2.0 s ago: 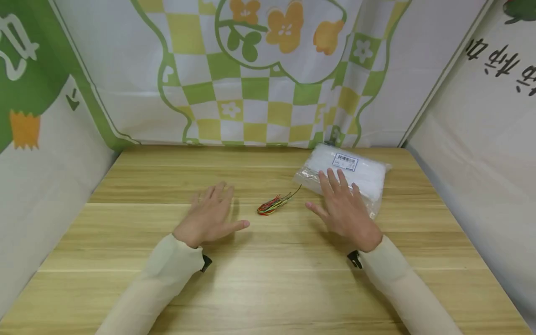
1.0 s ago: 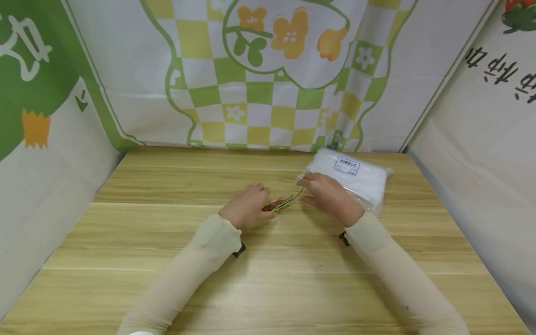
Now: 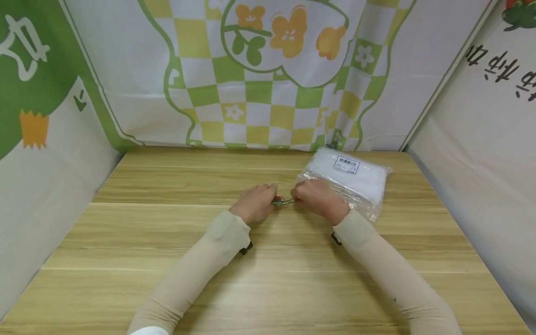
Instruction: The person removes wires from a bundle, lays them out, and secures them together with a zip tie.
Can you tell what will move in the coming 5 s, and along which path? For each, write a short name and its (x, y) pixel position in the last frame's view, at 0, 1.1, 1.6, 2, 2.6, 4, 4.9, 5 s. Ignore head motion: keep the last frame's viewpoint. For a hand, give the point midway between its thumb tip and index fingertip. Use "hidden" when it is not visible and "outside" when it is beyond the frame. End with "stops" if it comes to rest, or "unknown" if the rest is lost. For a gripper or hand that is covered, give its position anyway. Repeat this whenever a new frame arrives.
bundle of colored wires: (277, 201) (276, 199) (274, 203) (267, 204) (253, 210) (242, 214) stops
black wire: hidden (281, 196) (280, 199) (276, 201) (273, 205) (275, 205) stops
left hand: (268, 200) (266, 203) (264, 207) (257, 211) (244, 215) (233, 218) stops
right hand: (291, 200) (287, 194) (288, 197) (290, 199) (290, 204) (301, 197) stops

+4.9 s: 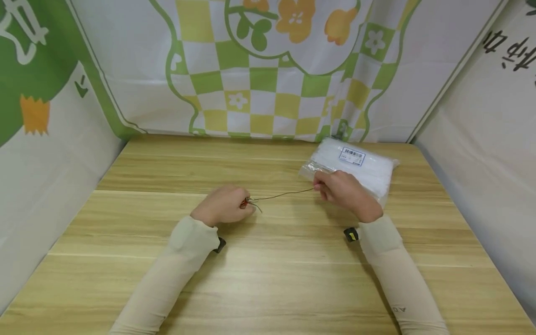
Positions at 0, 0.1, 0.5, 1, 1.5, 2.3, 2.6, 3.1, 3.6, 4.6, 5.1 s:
bundle of colored wires: (248, 202) (248, 202) (247, 199) (252, 194) (254, 191) (247, 200) (243, 205) (240, 197) (236, 200) (230, 205) (231, 206)
black wire: (281, 195) (281, 195) (285, 191) (287, 189) (290, 191) (292, 196) (291, 197) (286, 209) (283, 202) (287, 200) (287, 200)
left hand: (238, 206) (238, 206) (240, 204) (248, 201) (248, 198) (237, 210) (236, 213) (235, 205) (228, 208) (222, 215) (223, 215)
right hand: (307, 188) (308, 187) (314, 184) (317, 183) (323, 187) (334, 186) (336, 187) (323, 210) (336, 200) (349, 195) (350, 194)

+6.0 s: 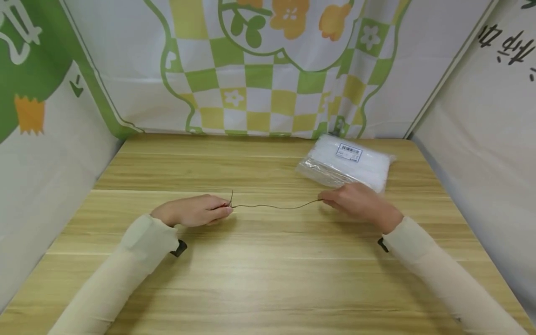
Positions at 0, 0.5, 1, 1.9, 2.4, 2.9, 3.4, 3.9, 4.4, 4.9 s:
bundle of colored wires: (228, 206) (225, 201) (200, 205) (226, 191) (227, 193) (219, 202) (218, 193) (215, 188) (227, 192) (241, 194)
black wire: (277, 207) (274, 199) (312, 190) (279, 204) (276, 195) (274, 198) (270, 189) (268, 186) stops
left hand: (220, 215) (221, 211) (200, 212) (224, 198) (221, 198) (206, 200) (209, 197) (210, 193) (222, 196) (235, 199)
right hand: (315, 201) (323, 196) (353, 185) (319, 198) (319, 195) (319, 195) (313, 195) (314, 195) (305, 194) (286, 195)

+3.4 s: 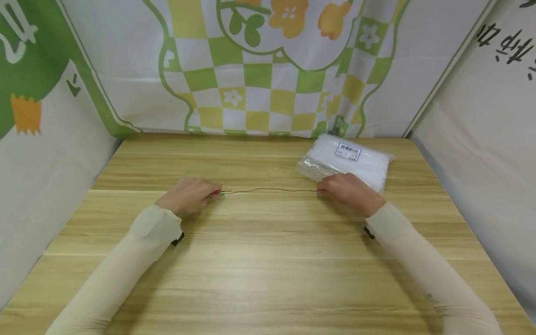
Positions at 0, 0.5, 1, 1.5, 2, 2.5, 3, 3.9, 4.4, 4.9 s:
bundle of colored wires: (217, 193) (214, 188) (227, 191) (240, 194) (251, 199) (255, 199) (256, 200) (242, 199) (227, 196) (210, 201)
left hand: (208, 197) (209, 193) (221, 195) (234, 198) (243, 202) (247, 203) (251, 206) (240, 205) (227, 203) (211, 208)
right hand: (312, 194) (313, 195) (305, 194) (285, 194) (266, 199) (267, 199) (270, 197) (270, 200) (284, 191) (301, 186)

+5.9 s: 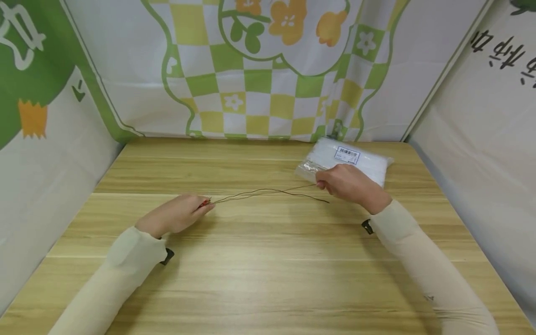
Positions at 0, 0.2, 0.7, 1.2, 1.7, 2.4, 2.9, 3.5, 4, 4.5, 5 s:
bundle of colored wires: (205, 203) (198, 203) (202, 191) (223, 179) (214, 185) (210, 202) (210, 195) (207, 191) (192, 183) (208, 191) (232, 193)
yellow-brown wire: (264, 193) (268, 171) (266, 180) (270, 182) (272, 185) (270, 193) (266, 192) (264, 197) stops
left hand: (201, 210) (195, 211) (204, 198) (223, 185) (216, 192) (204, 204) (206, 200) (208, 195) (194, 188) (208, 195) (229, 199)
right hand: (313, 185) (320, 183) (314, 189) (311, 189) (320, 186) (322, 186) (314, 190) (310, 195) (312, 195) (308, 193) (294, 196)

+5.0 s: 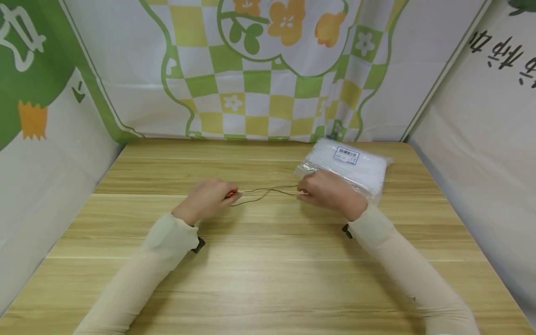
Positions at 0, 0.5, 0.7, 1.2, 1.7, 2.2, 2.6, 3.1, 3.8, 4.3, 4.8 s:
bundle of colored wires: (231, 194) (245, 195) (248, 197) (257, 201) (260, 203) (259, 201) (250, 195) (251, 197) (245, 192) (237, 188) (237, 188)
left hand: (228, 199) (242, 202) (244, 203) (250, 205) (254, 208) (254, 208) (247, 203) (248, 204) (243, 200) (234, 195) (238, 195)
right hand: (294, 196) (283, 199) (278, 201) (267, 206) (263, 206) (260, 205) (277, 195) (271, 201) (293, 185) (301, 182) (304, 183)

